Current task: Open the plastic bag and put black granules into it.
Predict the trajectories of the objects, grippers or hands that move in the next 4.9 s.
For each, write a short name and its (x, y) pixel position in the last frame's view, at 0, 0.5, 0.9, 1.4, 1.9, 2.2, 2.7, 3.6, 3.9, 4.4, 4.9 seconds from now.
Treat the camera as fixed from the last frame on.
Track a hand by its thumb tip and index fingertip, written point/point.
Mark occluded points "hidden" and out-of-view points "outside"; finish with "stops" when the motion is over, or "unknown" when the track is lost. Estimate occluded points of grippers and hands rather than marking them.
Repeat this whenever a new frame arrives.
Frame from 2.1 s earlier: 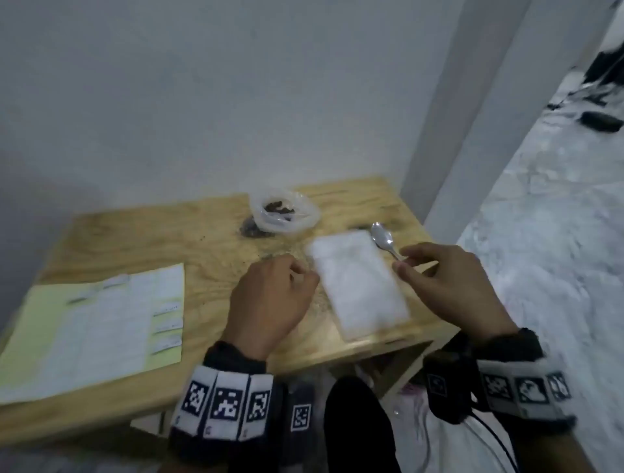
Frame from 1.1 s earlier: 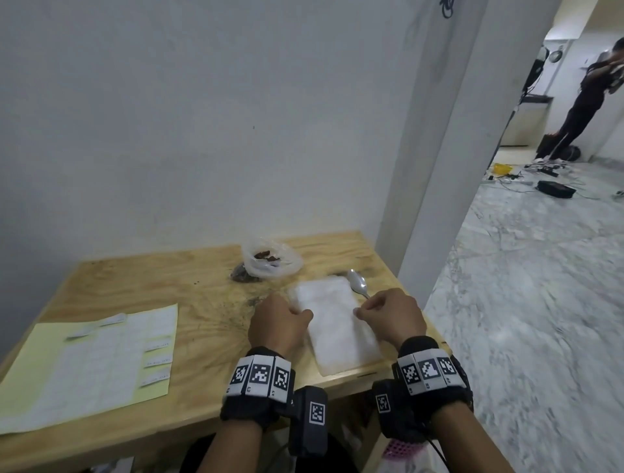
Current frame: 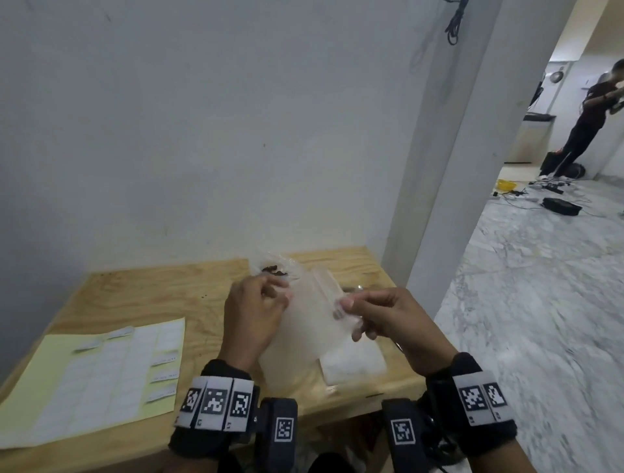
clear zip plastic bag: (300, 330) (284, 324) (277, 314) (274, 339) (276, 335) (275, 335) (276, 332) (261, 328) (253, 329) (253, 325) (262, 324)
metal spoon: (372, 312) (372, 312) (372, 312) (372, 312) (372, 312) hidden hidden hidden hidden hidden (382, 320)
left hand: (290, 291)/(287, 285) (291, 280)/(288, 308) (271, 288)/(276, 302) (270, 306)/(284, 324) (269, 308)/(271, 334) (260, 301)/(272, 328) (294, 345)/(277, 283) (299, 342)/(251, 273) (297, 348)/(244, 293) (292, 336)/(250, 298) (291, 337)/(251, 300)
right hand: (346, 300)/(340, 305) (303, 317)/(308, 320) (288, 315)/(298, 332) (285, 312)/(288, 333) (291, 312)/(300, 330) (303, 299)/(311, 322) (299, 313)/(317, 333) (259, 335)/(269, 338) (267, 322)/(271, 333) (267, 321)/(271, 324) (380, 323)/(396, 316)

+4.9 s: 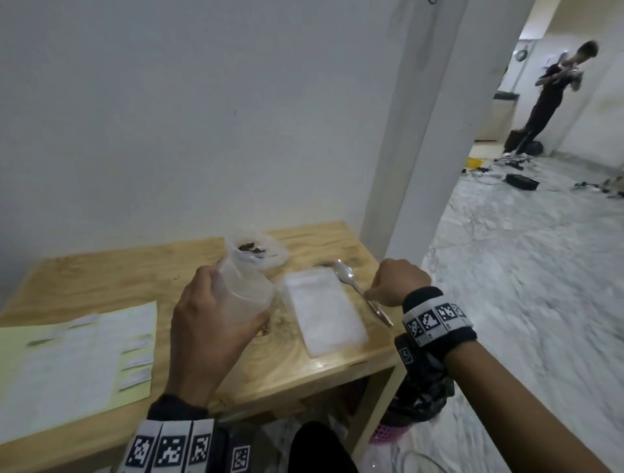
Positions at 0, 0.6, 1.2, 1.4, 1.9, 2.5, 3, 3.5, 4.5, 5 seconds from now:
clear zip plastic bag: (242, 300) (238, 291) (225, 285) (236, 281) (238, 287) (238, 286) (243, 279) (240, 281) (224, 285) (229, 282)
metal spoon: (363, 293) (349, 250) (292, 221) (286, 219) (278, 224) (279, 238) (288, 224) (273, 218) (266, 239) (282, 227)
left hand: (273, 312)/(229, 276) (272, 305)/(226, 272) (253, 293)/(215, 264) (262, 293)/(223, 261) (271, 300)/(228, 269) (266, 298)/(225, 267) (270, 290)/(227, 262) (270, 285)/(222, 262) (255, 292)/(211, 272) (260, 297)/(217, 268)
right hand: (361, 294)/(376, 287) (366, 258)/(368, 262) (302, 204)/(304, 215) (293, 201)/(296, 212) (281, 205)/(284, 217) (284, 225)/(286, 235) (299, 206)/(298, 217) (278, 195)/(281, 208) (273, 225)/(273, 236) (294, 208)/(293, 220)

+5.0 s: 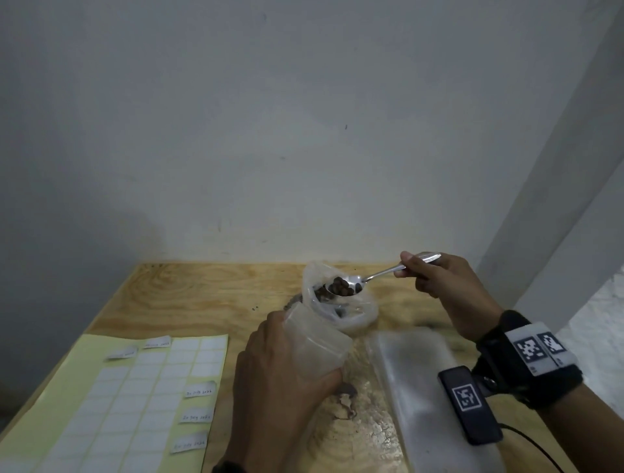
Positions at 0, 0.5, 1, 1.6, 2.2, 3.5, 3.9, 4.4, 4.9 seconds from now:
clear zip plastic bag: (317, 346) (324, 353) (317, 364) (304, 361) (312, 353) (304, 354) (300, 359) (293, 364) (315, 373)
metal spoon: (384, 272) (396, 273) (395, 278) (358, 276) (398, 277) (401, 287) (370, 298) (367, 303) hidden
left hand: (357, 384)/(303, 319) (367, 387)/(309, 314) (354, 399)/(303, 322) (348, 401)/(288, 322) (355, 396)/(301, 315) (358, 377)/(285, 321) (364, 383)/(277, 316) (355, 388)/(272, 318) (388, 415)/(276, 303)
right hand: (406, 252)/(400, 266) (419, 251)/(416, 268) (415, 254)/(410, 272) (373, 256)/(369, 269) (420, 257)/(417, 270) (430, 265)/(425, 276) (382, 287)/(383, 294) (380, 301)/(382, 302) (325, 348)/(339, 358)

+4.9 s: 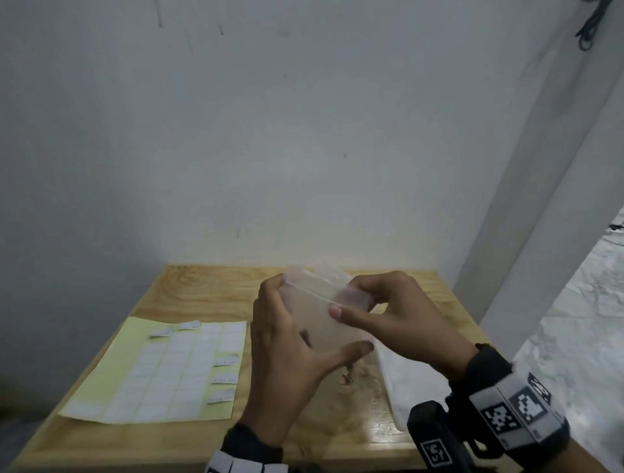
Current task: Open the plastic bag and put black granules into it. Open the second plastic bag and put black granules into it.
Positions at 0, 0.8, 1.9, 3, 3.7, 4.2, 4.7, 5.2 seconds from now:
clear zip plastic bag: (324, 324) (330, 424) (326, 435) (295, 416) (278, 391) (280, 386) (292, 396) (292, 396)
left hand: (373, 346)/(296, 278) (310, 310)/(316, 320) (307, 323)/(304, 343) (292, 323)/(290, 335) (270, 312)/(272, 322) (261, 330)/(256, 315) (346, 327)/(349, 322) (383, 368)/(373, 372)
right hand: (331, 308)/(340, 316) (335, 321)/(339, 326) (340, 333)/(347, 341) (326, 328)/(327, 328) (322, 313)/(320, 318) (307, 334)/(318, 326) (418, 322)/(422, 318) (433, 371)/(447, 382)

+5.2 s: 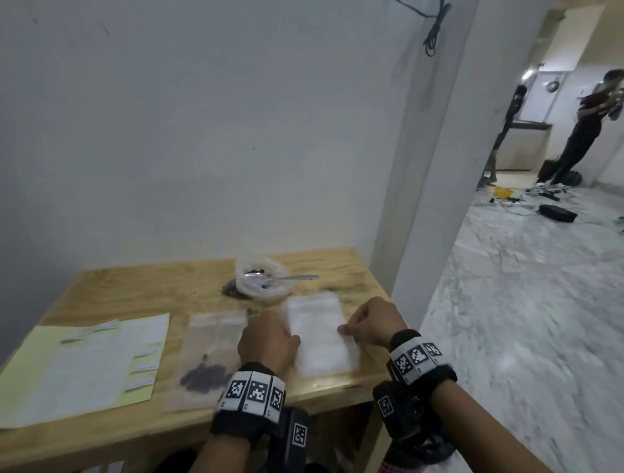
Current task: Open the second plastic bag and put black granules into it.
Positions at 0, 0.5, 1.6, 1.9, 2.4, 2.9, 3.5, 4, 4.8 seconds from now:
clear zip plastic bag: (321, 334) (317, 322) (172, 316) (158, 320) (179, 317) (193, 324) (190, 333) (179, 330) (175, 310)
left hand: (297, 333)/(289, 338) (294, 321)/(288, 324) (217, 286)/(208, 291) (224, 282)/(228, 313) (228, 298)/(236, 309) (231, 304)/(227, 325) (237, 312)/(245, 343) (229, 304)/(237, 334) (226, 314)/(211, 332)
right hand: (338, 329)/(350, 335) (343, 313)/(351, 320) (249, 298)/(250, 303) (236, 311)/(240, 315) (246, 309)/(251, 316) (249, 306)/(255, 318) (254, 305)/(258, 326) (259, 295)/(250, 322) (273, 294)/(288, 304)

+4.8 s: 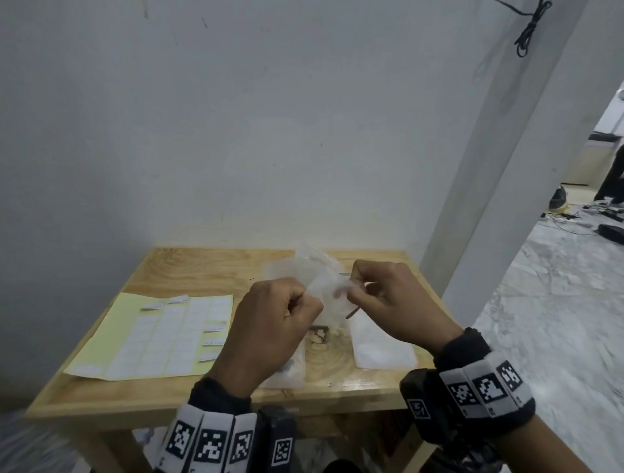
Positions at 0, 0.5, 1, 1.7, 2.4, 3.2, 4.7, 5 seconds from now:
clear zip plastic bag: (317, 291) (330, 305) (312, 292) (303, 307) (281, 294) (281, 283) (305, 283) (297, 276)
metal spoon: hidden hidden hidden hidden (336, 271) (331, 238) (354, 223) (361, 229)
left hand: (314, 301)/(298, 316) (355, 349)/(320, 257) (337, 324)/(302, 264) (328, 328)/(296, 282) (304, 318)/(269, 280) (306, 305)/(271, 268) (327, 302)/(294, 269) (326, 298)/(287, 260)
right hand: (352, 288)/(367, 299) (343, 294)/(353, 285) (325, 285)/(318, 302) (330, 286)/(312, 297) (354, 275)/(363, 286) (346, 227)/(344, 236) (380, 213)/(371, 222) (388, 218)/(380, 229)

